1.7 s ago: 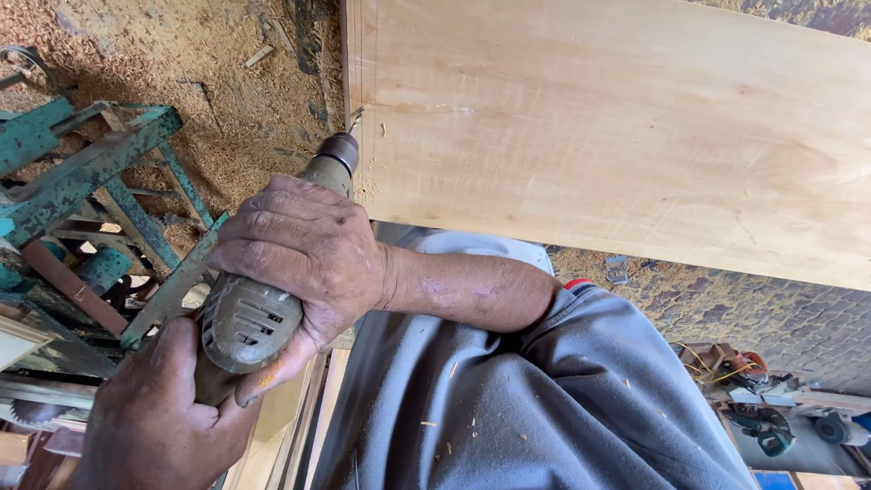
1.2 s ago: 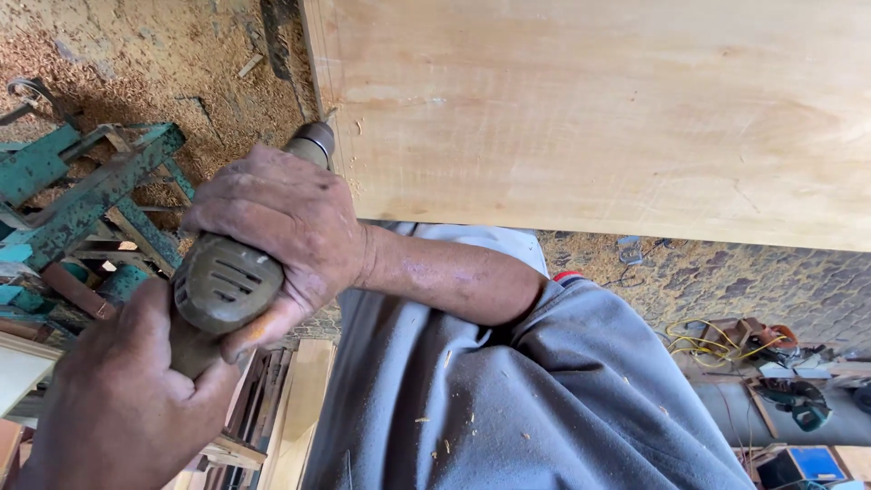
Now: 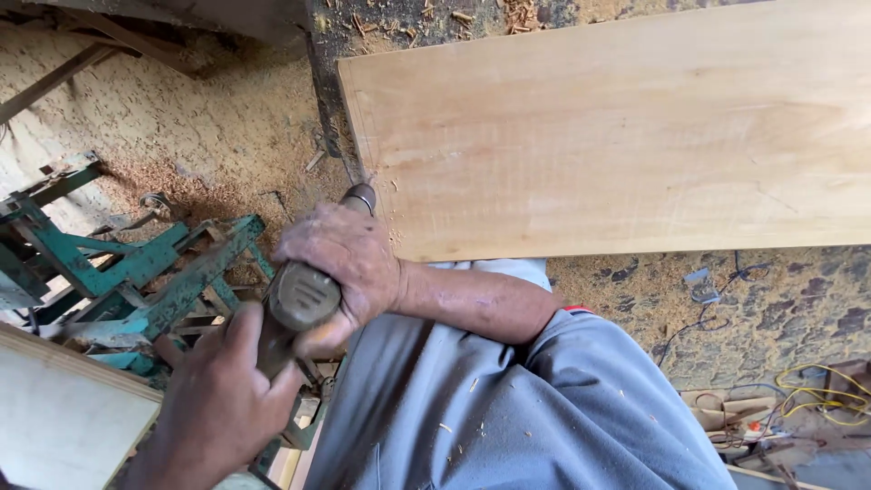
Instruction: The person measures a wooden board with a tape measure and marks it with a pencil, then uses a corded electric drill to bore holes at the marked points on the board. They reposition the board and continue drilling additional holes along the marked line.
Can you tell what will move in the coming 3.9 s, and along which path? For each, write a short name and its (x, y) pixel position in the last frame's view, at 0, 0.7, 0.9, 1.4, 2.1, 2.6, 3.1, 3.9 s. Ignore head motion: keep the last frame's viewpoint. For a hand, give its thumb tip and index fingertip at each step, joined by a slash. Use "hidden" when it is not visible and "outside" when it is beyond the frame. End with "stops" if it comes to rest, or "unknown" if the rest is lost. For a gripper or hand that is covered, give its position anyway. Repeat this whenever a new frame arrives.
olive corded drill with bare twist bit: (320, 265) (251, 186) (248, 183) (250, 175) (263, 139) (226, 297) (373, 363) (541, 348)
left hand: (290, 364)/(260, 327) (217, 301)/(170, 268) (217, 300)/(171, 267) (213, 286)/(173, 243) (238, 239)/(202, 182) (221, 399)/(169, 360) (391, 428)/(381, 375) (485, 370)/(488, 342)
right hand: (296, 361)/(278, 258) (205, 279)/(195, 150) (204, 275)/(192, 147) (207, 268)/(200, 138) (227, 207)/(232, 100) (207, 436)/(164, 297) (447, 383)/(413, 331) (564, 360)/(552, 349)

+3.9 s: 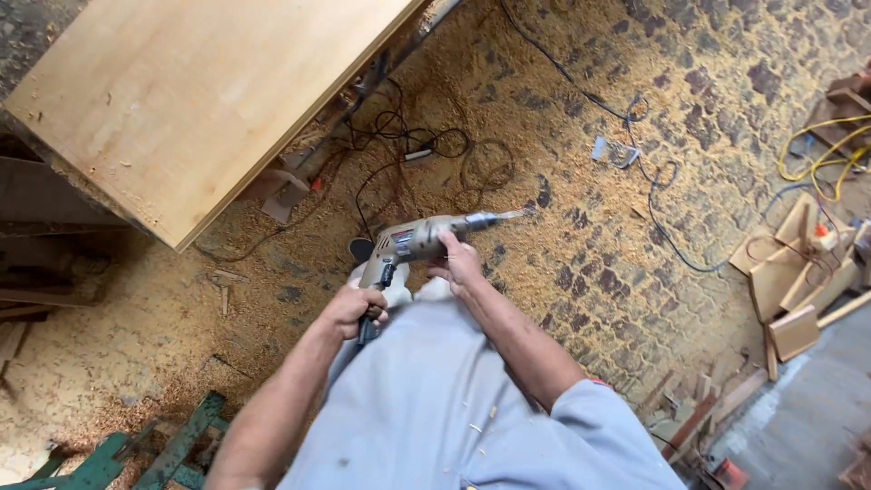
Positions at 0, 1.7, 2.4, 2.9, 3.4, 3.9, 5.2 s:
long pale wooden board: (231, 68) (231, 68) (231, 68) outside outside outside outside
left hand: (383, 299)/(378, 277) (442, 176)/(418, 174) (539, 41)/(508, 51) outside outside outside outside
right hand: (443, 230)/(437, 237) (627, 262)/(619, 268) (677, 118)/(674, 123) outside outside outside outside

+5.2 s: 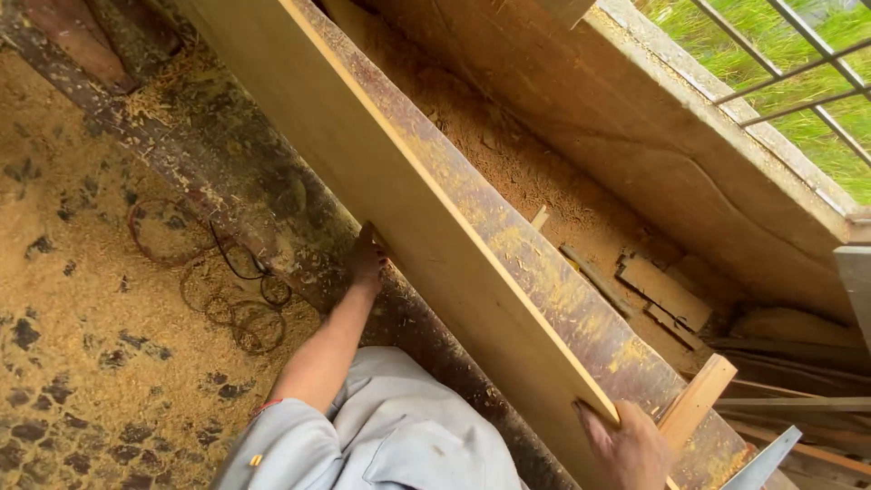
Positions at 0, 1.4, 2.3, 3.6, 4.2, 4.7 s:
long pale wooden board: (388, 184) (357, 257) (434, 269) (467, 320) stops
left hand: (370, 223)/(382, 241) (286, 261)/(277, 293) (307, 312)/(294, 318) outside (278, 483)/(269, 456) outside/(289, 469)
right hand: (582, 414)/(606, 422) (484, 285)/(510, 278) (439, 390)/(475, 370) outside outside outside

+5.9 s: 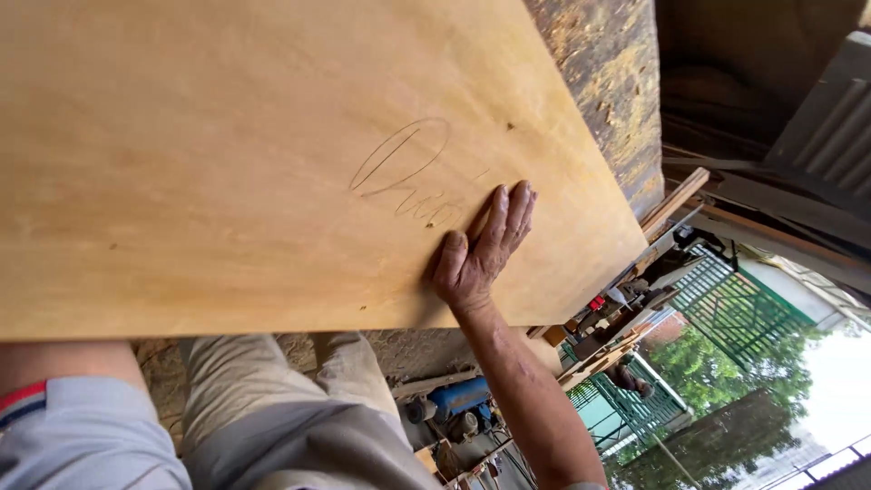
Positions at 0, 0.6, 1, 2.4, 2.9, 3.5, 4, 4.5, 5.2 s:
olive corded drill with wooden depth stop: hidden (249, 421) outside (590, 398) (591, 392) (604, 388) (601, 384) (602, 382) (620, 400)
left hand: (296, 210)/(253, 176) (261, 473)/(211, 409) outside (570, 444)/(579, 414) (585, 442)/(589, 420) (607, 438)/(613, 409) (605, 434)/(612, 407) (607, 427)/(616, 410) (620, 449)/(627, 423)
right hand: (458, 235)/(502, 193) (469, 224)/(517, 195) (433, 353)/(430, 328) (613, 380)/(600, 376) (607, 366)/(597, 370) (610, 361)/(608, 366) (605, 358)/(602, 362) (601, 354)/(599, 359) (630, 372)/(622, 376)

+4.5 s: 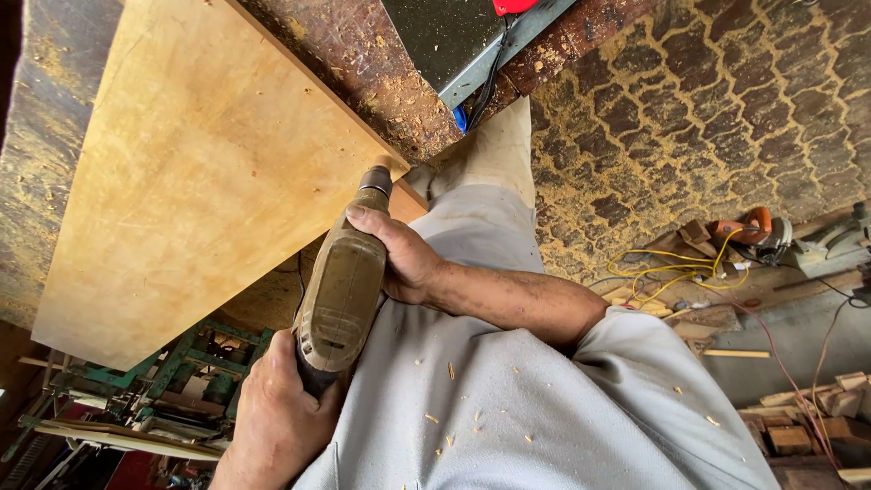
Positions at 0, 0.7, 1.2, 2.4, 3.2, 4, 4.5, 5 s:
olive corded drill with wooden depth stop: (344, 283) (301, 328) (240, 266) (233, 228) (184, 253) (228, 222) (195, 264) (86, 187)
left hand: (339, 376)/(300, 347) (295, 418)/(256, 377) (243, 363)/(199, 347) (224, 333)/(178, 309) (173, 355)/(125, 323) (210, 327)/(164, 297) (186, 366)/(136, 332) (92, 308)/(30, 279)
right hand: (355, 210)/(341, 231) (309, 252)/(301, 273) (238, 182)/(240, 210) (252, 134)/(242, 178) (204, 153)/(198, 183) (258, 131)/(242, 165) (212, 162)/(202, 188) (88, 71)/(106, 119)

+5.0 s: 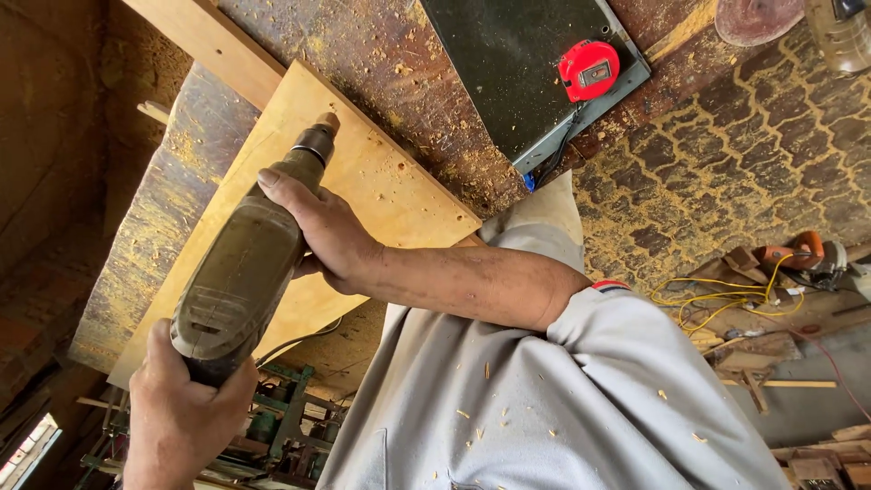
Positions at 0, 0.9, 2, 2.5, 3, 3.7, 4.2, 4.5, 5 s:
olive corded drill with wooden depth stop: (248, 261) (250, 241) (356, 382) (415, 404) (381, 453) (294, 432) (268, 432) (250, 436) (235, 430)
left hand: (244, 359)/(199, 337) (239, 341)/(187, 319) (373, 446)/(334, 416) (443, 446)/(412, 425) (419, 474)/(400, 466) (336, 450)/(327, 450) (298, 456)/(295, 450) (270, 470)/(266, 459) (245, 472)/(241, 461)
right hand: (270, 177)/(261, 205) (278, 150)/(259, 186) (345, 326)/(343, 318) (386, 392)/(393, 367) (343, 449)/(356, 434) (250, 431)/(266, 416) (234, 421)/(250, 414) (223, 416)/(240, 417) (219, 399)/(231, 407)

